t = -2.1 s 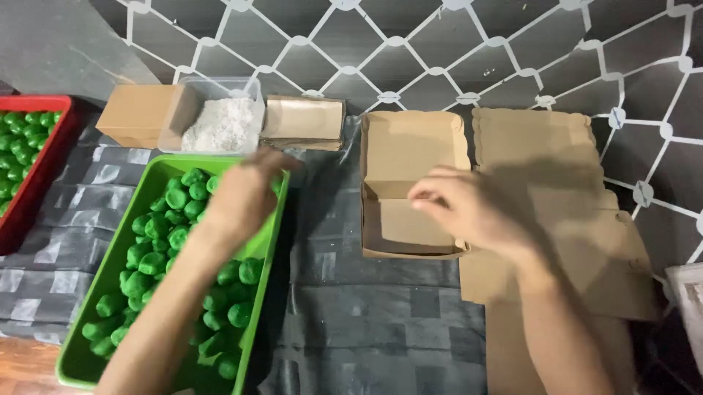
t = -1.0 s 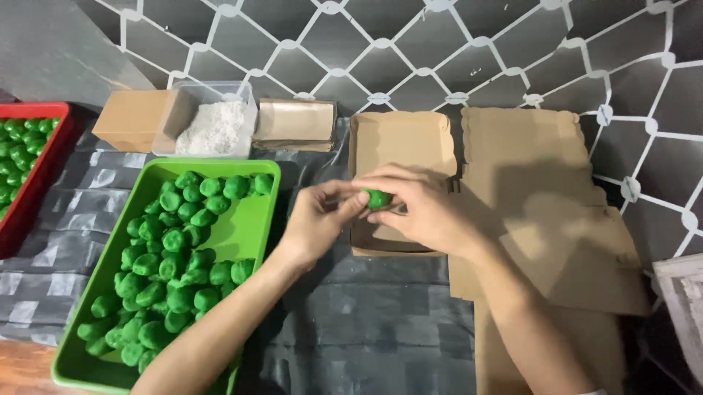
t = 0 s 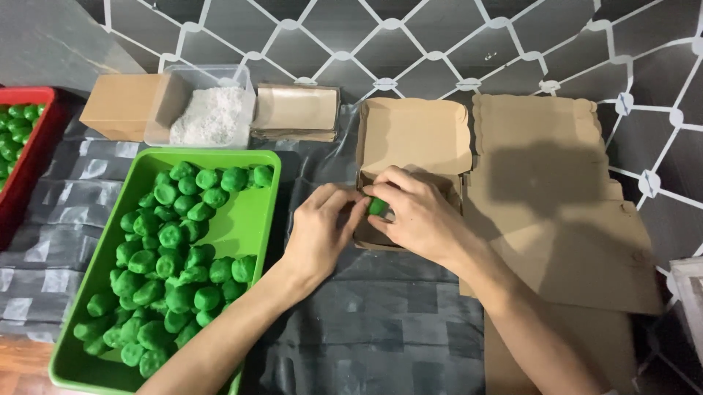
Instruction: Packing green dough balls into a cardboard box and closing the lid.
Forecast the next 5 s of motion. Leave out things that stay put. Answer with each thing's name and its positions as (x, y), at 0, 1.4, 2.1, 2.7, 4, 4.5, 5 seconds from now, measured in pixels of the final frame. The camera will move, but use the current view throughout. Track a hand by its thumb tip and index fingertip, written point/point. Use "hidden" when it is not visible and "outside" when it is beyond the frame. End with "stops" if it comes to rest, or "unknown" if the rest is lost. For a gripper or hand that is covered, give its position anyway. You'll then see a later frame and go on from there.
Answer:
green dough ball: (378, 206) (379, 203) (375, 196) (372, 199) hidden (423, 182) (426, 197)
left hand: (368, 200)/(364, 202) (344, 194)/(340, 216) (357, 209)/(349, 211) (358, 210)/(351, 215) (358, 213)/(353, 209) (360, 214)/(358, 208) (358, 214)/(359, 208)
right hand: (366, 219)/(370, 200) (378, 215)/(383, 206) (388, 212)/(387, 212) (437, 177)/(432, 182) (379, 211)/(383, 211) (426, 193)/(422, 196) (438, 206)/(439, 213)

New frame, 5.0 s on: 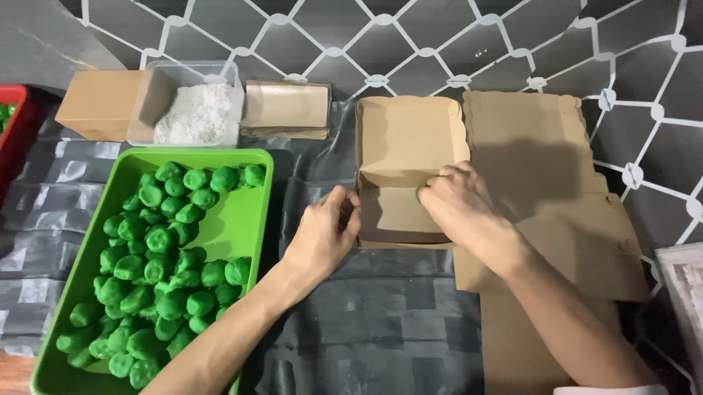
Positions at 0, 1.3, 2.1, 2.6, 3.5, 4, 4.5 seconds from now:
green dough ball: (422, 194) hidden (441, 198) stops
green dough ball: (204, 199) (204, 199) (222, 197) (235, 196) (409, 200) (412, 199) (422, 196)
left hand: (356, 213)/(356, 207) (366, 213)/(358, 208) (208, 229)/(186, 220) (222, 208)/(228, 182) (397, 253)/(389, 254) (379, 258)/(404, 248) (404, 244)/(396, 243)
right hand: (433, 203)/(435, 209) (436, 189)/(437, 202) (482, 185)/(466, 154) (443, 209)/(419, 182) (416, 209)/(411, 199) (426, 200)/(428, 215) (433, 193)/(412, 201)

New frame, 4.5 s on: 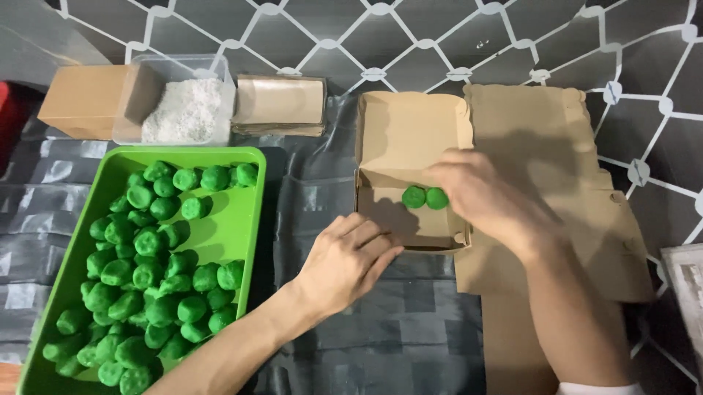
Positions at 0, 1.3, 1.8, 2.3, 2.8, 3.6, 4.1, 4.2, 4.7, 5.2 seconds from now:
green dough ball: hidden (279, 178) (402, 183) (389, 207) (386, 203) (392, 202) stops
green dough ball: (246, 174) (246, 174) (246, 174) (246, 174) (246, 174) (246, 174) (247, 166) (234, 159) (380, 205) (379, 191)
left hand: (400, 248)/(392, 247) (301, 196)/(290, 157) (380, 225)/(381, 180) (357, 215)/(366, 200) (356, 217)/(363, 198) (317, 173)/(320, 162) (229, 179)/(241, 158) (226, 178)/(235, 145) (371, 223)/(370, 180) (364, 227)/(357, 201)
right hand: (431, 194)/(409, 202) (419, 198)/(400, 189) (394, 196)/(386, 176) (386, 208)/(397, 210) (381, 207)/(392, 201) (399, 192)/(403, 195) (448, 174)/(436, 163) (442, 178)/(432, 163) (381, 229)/(365, 195) (390, 196)/(370, 184)

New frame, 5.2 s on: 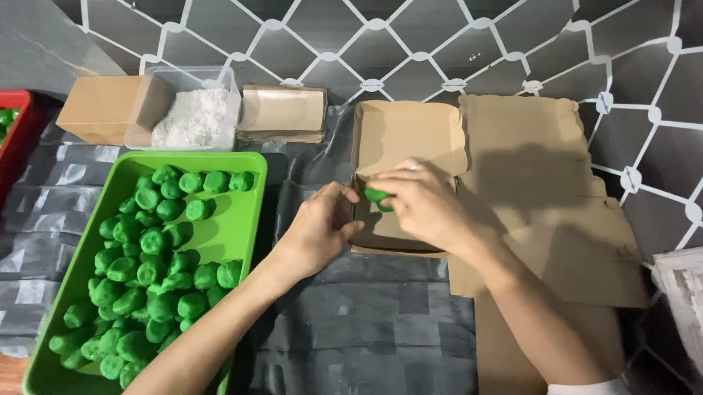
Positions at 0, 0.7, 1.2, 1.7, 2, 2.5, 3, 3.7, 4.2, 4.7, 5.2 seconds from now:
green dough ball: (147, 199) (147, 199) (147, 199) (147, 199) (147, 199) (147, 199) (147, 199) (147, 199) (147, 197) (146, 195) (254, 184)
left hand: (361, 228)/(355, 203) (362, 225)/(353, 200) (361, 225)/(352, 200) (361, 224)/(353, 199) (362, 225)/(354, 200) (360, 224)/(354, 199) (361, 224)/(354, 201) (330, 194)/(327, 176) (116, 205)/(145, 191) (152, 204)/(142, 197) (265, 199)/(247, 181)
right hand: (386, 198)/(367, 186) (393, 205)/(372, 198) (381, 214)/(389, 213) (387, 209)/(379, 208) (382, 214)/(375, 207) (369, 208)/(374, 210) (425, 181)/(393, 191) (402, 194)/(397, 200) (497, 151)/(486, 145) (476, 165)/(463, 154) (416, 207)/(402, 198)

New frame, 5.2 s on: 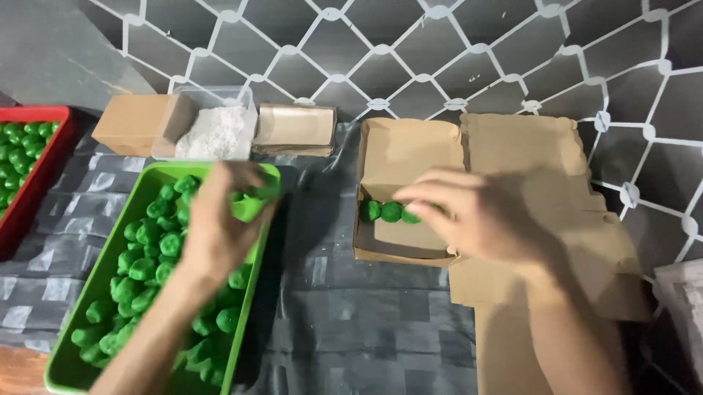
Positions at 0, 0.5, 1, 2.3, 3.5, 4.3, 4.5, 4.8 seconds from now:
green dough ball: (264, 187) (388, 212) (448, 144) (375, 228) stops
left hand: (273, 202)/(258, 184) (363, 217)/(361, 207) (339, 212)/(342, 213) (360, 224)/(356, 219) (358, 227)/(357, 227) (357, 227)/(356, 226) (355, 227)/(355, 227) (314, 202)/(317, 197)
right hand: (410, 209)/(397, 200) (380, 230)/(362, 185) (441, 176)/(435, 140) (372, 236)/(370, 223) (386, 232)/(390, 240) (392, 221)/(382, 232) (386, 227)/(379, 240) (403, 212)/(405, 219)

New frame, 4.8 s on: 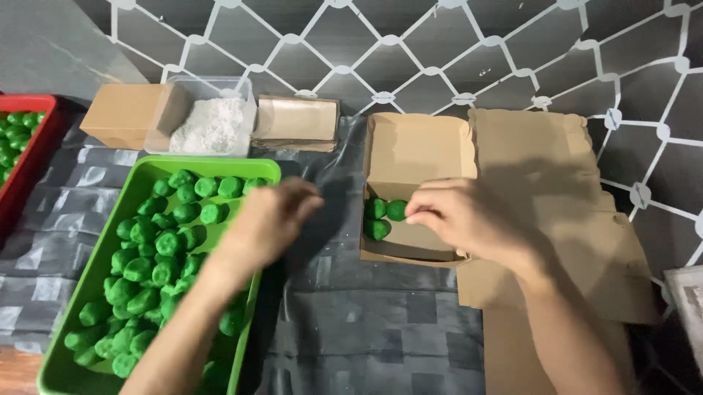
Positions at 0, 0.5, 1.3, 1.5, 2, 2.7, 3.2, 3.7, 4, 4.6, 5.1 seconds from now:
green dough ball: (213, 214) (263, 219) (362, 229) (371, 227) (420, 186) (405, 232) (413, 216) (401, 232) stops
left hand: (318, 204)/(321, 198) (202, 211)/(207, 208) (352, 238)/(354, 205) (359, 237)/(359, 210) (360, 247)/(366, 230) (368, 250)/(359, 247) (370, 249)/(356, 248) (370, 248)/(356, 248) (369, 248)/(355, 248) (369, 251)/(356, 249) (363, 243)/(363, 244)
right hand: (413, 216)/(415, 223) (425, 214)/(425, 215) (362, 251)/(344, 198) (372, 239)/(357, 219) (425, 207)/(407, 177) (407, 247)/(404, 234) (422, 231)/(415, 221) (410, 245)/(404, 230) (409, 241)/(402, 225) (411, 237)/(407, 227) (440, 222)/(410, 213)

